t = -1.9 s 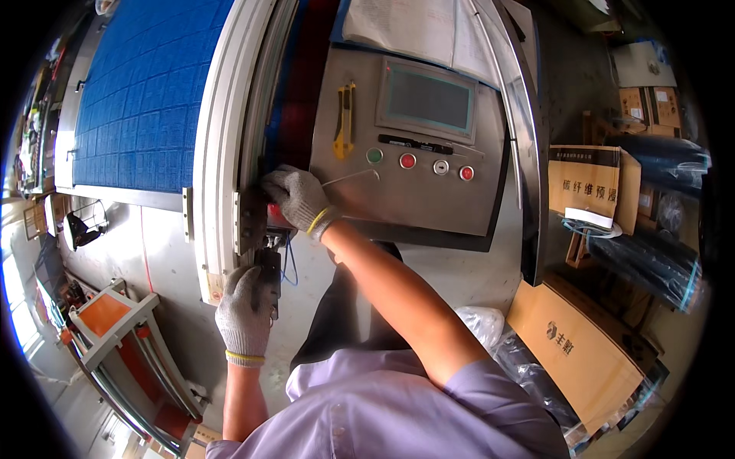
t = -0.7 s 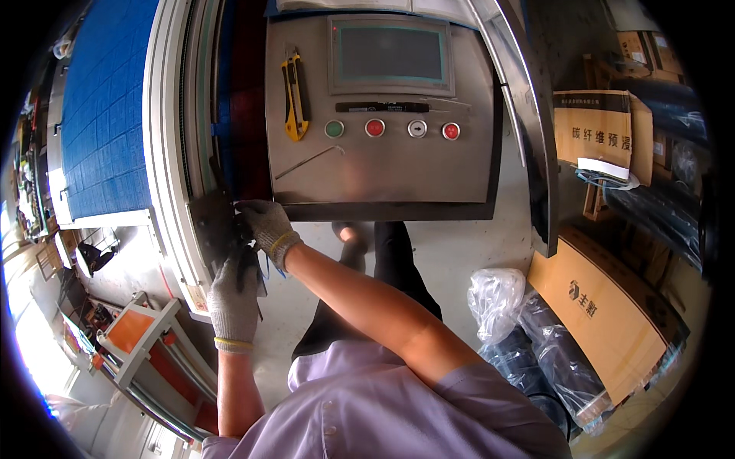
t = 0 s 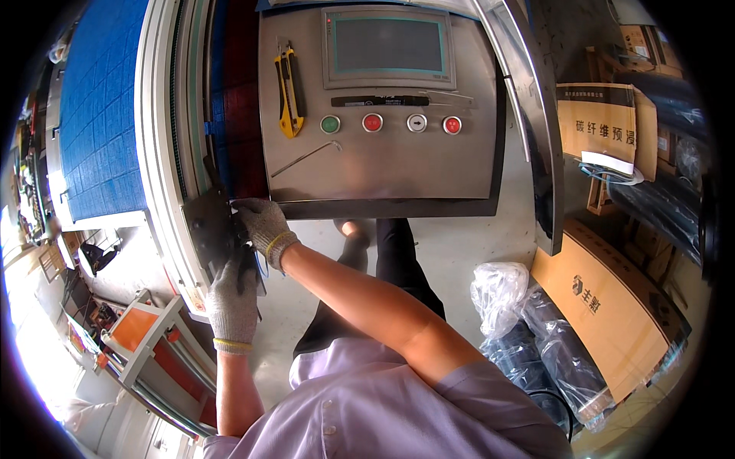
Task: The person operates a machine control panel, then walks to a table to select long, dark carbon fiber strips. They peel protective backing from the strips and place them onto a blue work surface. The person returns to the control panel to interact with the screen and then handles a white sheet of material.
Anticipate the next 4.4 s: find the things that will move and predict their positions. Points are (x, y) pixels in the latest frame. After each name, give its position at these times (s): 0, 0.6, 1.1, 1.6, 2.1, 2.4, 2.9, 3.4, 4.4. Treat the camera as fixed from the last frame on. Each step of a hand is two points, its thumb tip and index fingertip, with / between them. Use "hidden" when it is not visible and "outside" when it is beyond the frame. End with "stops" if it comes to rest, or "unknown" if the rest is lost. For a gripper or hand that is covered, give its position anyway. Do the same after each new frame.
long metal hex key: (307, 156) (307, 156) (307, 156) (298, 163) (266, 202) (262, 201) (263, 202) (272, 201) (268, 219)
left hand: (246, 272)/(239, 252) (248, 267)/(239, 249) (247, 264)/(240, 255) (248, 253)/(245, 248) stops
right hand: (239, 208)/(231, 204) (237, 212)/(228, 204) (244, 211)/(236, 205) (323, 162)/(320, 146) (287, 200)/(286, 197) (283, 202)/(280, 198) (289, 202)/(278, 193) (290, 197)/(286, 204) (296, 223)/(287, 214)

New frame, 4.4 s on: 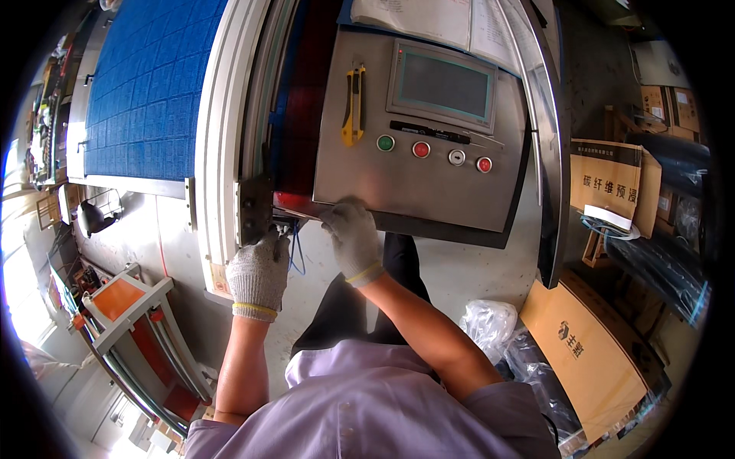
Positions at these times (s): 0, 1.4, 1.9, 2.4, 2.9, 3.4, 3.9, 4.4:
long metal hex key: (308, 216) (308, 190) (312, 219) (306, 230) (304, 232) (307, 209) (304, 203) (301, 208)
right hand: (331, 225)/(325, 215) (335, 201)/(327, 193) (336, 221)/(333, 216) (330, 238)/(324, 230) (327, 239)/(324, 237) (335, 216)/(333, 210) (331, 210)/(325, 202) (329, 213)/(324, 205)

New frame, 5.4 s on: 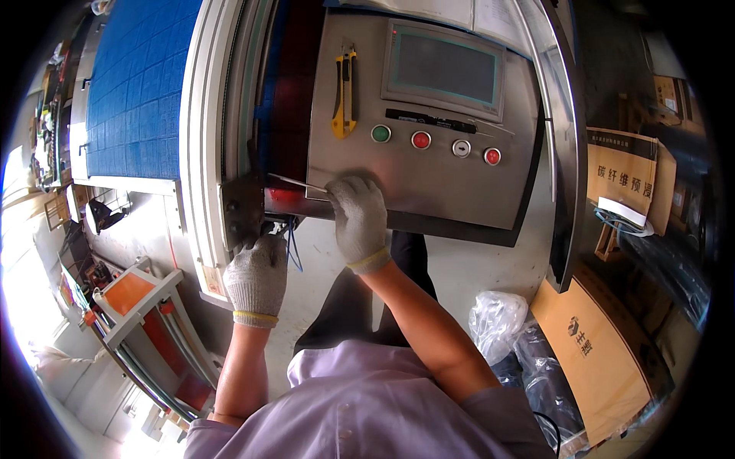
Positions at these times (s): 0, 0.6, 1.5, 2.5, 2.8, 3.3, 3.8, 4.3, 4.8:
long metal hex key: (305, 185) (299, 183) (302, 225) hidden hidden hidden hidden hidden hidden
hinged steel machine cover: (566, 126) (566, 126) (566, 126) (566, 126) (566, 126) (566, 126) (566, 126) (566, 126) outside
left hand: (278, 241)/(272, 249) (278, 242)/(273, 250) (281, 243)/(277, 243) (279, 242)/(273, 247) (284, 239)/(278, 243) (284, 238)/(278, 243) (287, 243)/(280, 240) (289, 247)/(280, 243) (196, 284)/(206, 287)
right hand: (332, 199)/(327, 192) (328, 189)/(322, 182) (322, 232)/(321, 226) (437, 147)/(435, 145) (517, 64)/(511, 61) (507, 52)/(504, 49) (507, 51)/(503, 51) (530, 83)/(529, 72) (532, 226)/(515, 237)

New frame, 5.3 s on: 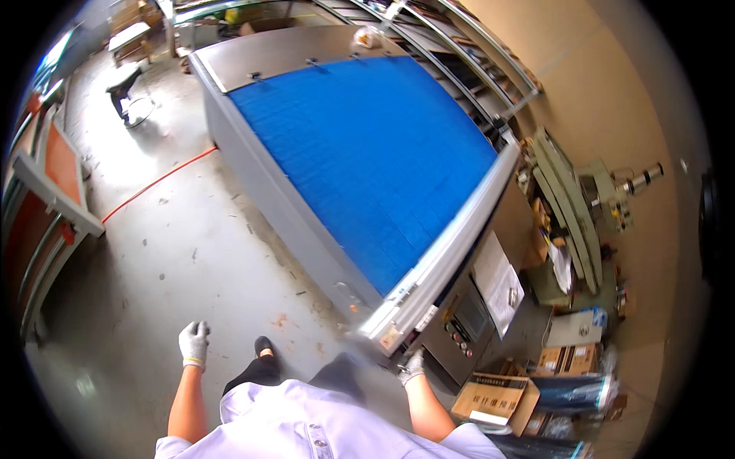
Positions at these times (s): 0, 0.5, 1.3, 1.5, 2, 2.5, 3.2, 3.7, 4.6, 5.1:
hinged steel machine cover: (462, 235) (430, 218) hidden hidden hidden hidden hidden hidden hidden hidden
left hand: (203, 327)/(207, 333) (147, 350)/(151, 355) (194, 446)/(199, 448) (173, 444)/(179, 447) (119, 446)/(123, 444) unknown
right hand: (424, 335)/(401, 332) (412, 228)/(412, 236) (97, 254)/(102, 258) (72, 289)/(77, 291) (51, 318)/(55, 319) unknown

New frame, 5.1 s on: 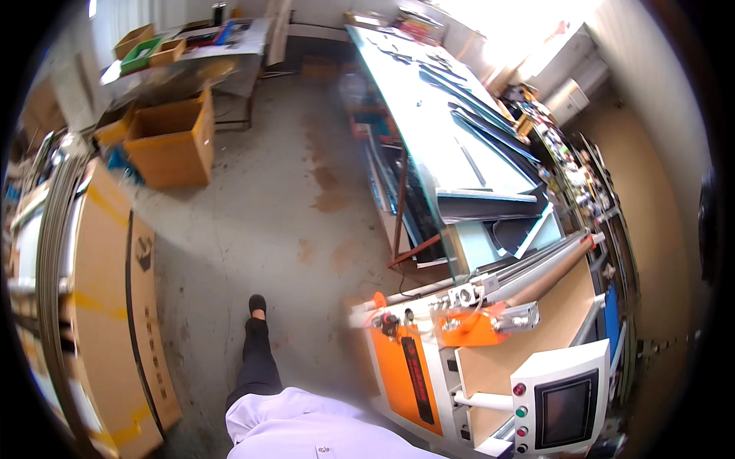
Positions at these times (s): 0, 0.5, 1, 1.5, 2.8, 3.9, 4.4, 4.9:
long steel ruler: (471, 161) (471, 161) (471, 161) (471, 161) (472, 118) (471, 129) stops
long carbon fiber strip with pale rolled edge: (488, 207) (488, 207) (488, 207) (511, 202) (512, 210) (496, 203) (495, 188) (492, 186)
left hand: (216, 406)/(216, 410) (238, 195)/(232, 193) (422, 140)/(421, 141) (426, 113)/(425, 101) (441, 118)/(448, 111) (454, 166)/(461, 164) (448, 166)/(446, 169) (444, 165)/(443, 168)
right hand: (394, 378)/(394, 380) (375, 318)/(377, 322) (465, 228)/(470, 230) (457, 189)/(464, 190) (470, 200)/(486, 208) (457, 199)/(454, 211) (460, 184)/(459, 191) (497, 226)/(511, 237)

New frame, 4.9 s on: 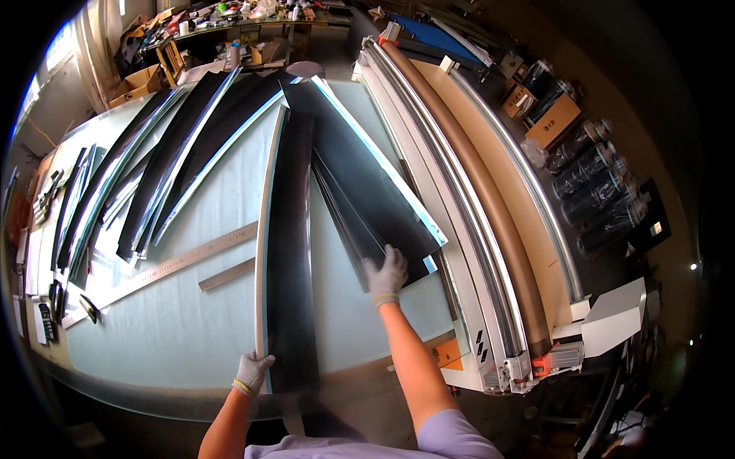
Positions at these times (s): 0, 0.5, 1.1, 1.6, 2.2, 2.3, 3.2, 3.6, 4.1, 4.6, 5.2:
long carbon fiber strip with pale rolled edge: (288, 247) (263, 245) (255, 252) (250, 249) (247, 251) stops
fanned stack of black carbon fiber strips: (354, 220) (349, 229) (345, 226) (350, 225) (360, 230) (360, 230) (361, 231) (359, 237) (363, 238) (379, 233) (361, 239)
black carbon fiber strip with blue edge: (367, 178) (367, 178) (353, 179) (346, 178) (362, 178) (363, 184) stops
left hand: (273, 357)/(272, 353) (245, 361)/(244, 359) (237, 362)/(236, 358) (234, 362)/(234, 358) (230, 362)/(229, 357) (230, 363)/(228, 358) (230, 361)/(231, 353) stops
right hand: (366, 263)/(391, 246) (388, 268)/(397, 262) (376, 275)/(385, 272) (374, 276)/(392, 265) (393, 255)/(405, 239) (389, 261)/(402, 243) (390, 277)/(402, 280) (386, 288)/(408, 294) (407, 285)/(406, 281) (428, 260)/(436, 258) (374, 304)/(380, 283)

